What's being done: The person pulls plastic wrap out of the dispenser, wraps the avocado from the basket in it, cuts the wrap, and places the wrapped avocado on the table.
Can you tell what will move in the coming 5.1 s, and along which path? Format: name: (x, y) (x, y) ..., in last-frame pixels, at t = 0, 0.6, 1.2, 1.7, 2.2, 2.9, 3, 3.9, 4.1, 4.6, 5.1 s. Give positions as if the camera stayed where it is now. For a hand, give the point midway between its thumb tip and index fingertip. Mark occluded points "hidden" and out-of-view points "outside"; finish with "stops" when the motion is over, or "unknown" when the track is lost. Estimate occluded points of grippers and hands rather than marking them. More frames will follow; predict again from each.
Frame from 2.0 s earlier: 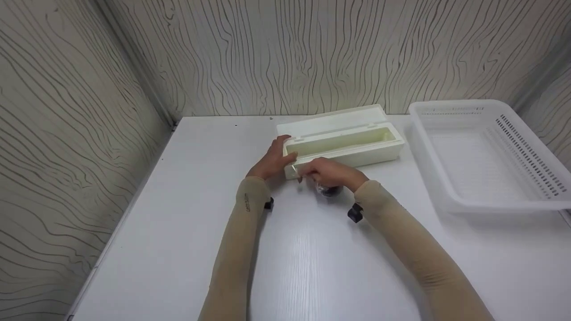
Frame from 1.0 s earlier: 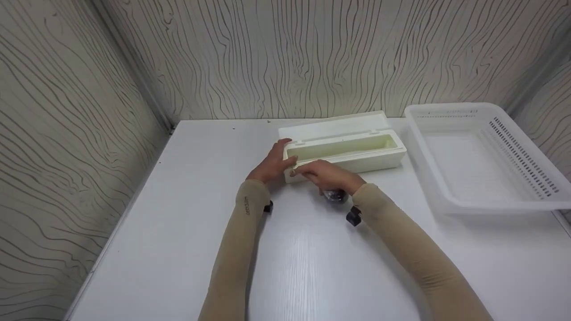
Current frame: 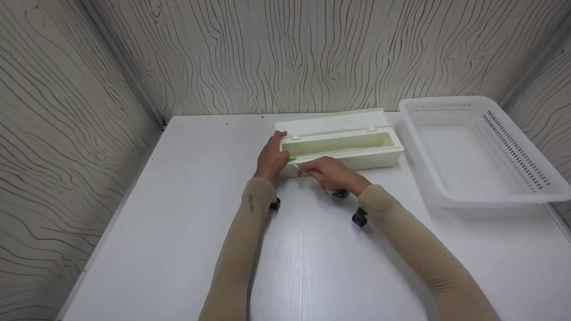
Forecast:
left hand: (292, 153) (298, 144) (297, 150) (292, 150) (288, 146) (287, 146) (287, 146) (324, 189) (329, 192) stops
right hand: (308, 182) (307, 180) (314, 179) (320, 181) (325, 167) (340, 183) (342, 189) stops

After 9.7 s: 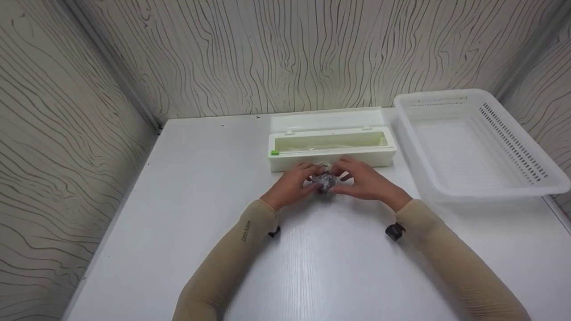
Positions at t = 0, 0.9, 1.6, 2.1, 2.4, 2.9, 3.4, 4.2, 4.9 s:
right hand: (337, 191) (336, 187) (334, 186) (346, 175) (349, 177) (341, 195) (334, 191) (329, 185) (331, 186)

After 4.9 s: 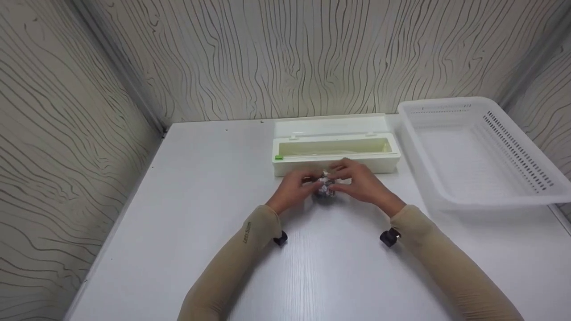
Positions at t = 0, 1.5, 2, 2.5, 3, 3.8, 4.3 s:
left hand: (331, 187) (327, 188) (325, 189) (326, 186) (302, 158) (298, 153) (298, 152)

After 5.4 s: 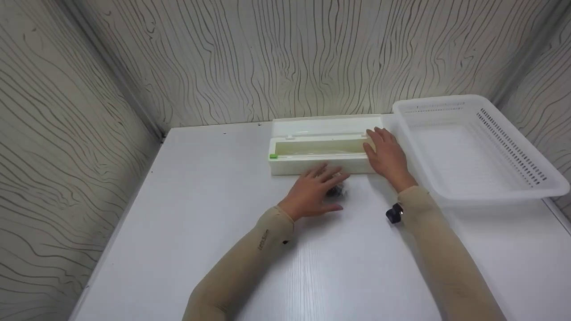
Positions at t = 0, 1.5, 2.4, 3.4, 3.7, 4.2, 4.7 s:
dark avocado in plastic wrap: (334, 190) (326, 187) (288, 167) (233, 158) (225, 163) stops
left hand: (351, 198) (342, 199) (305, 174) (248, 162) (240, 167) stops

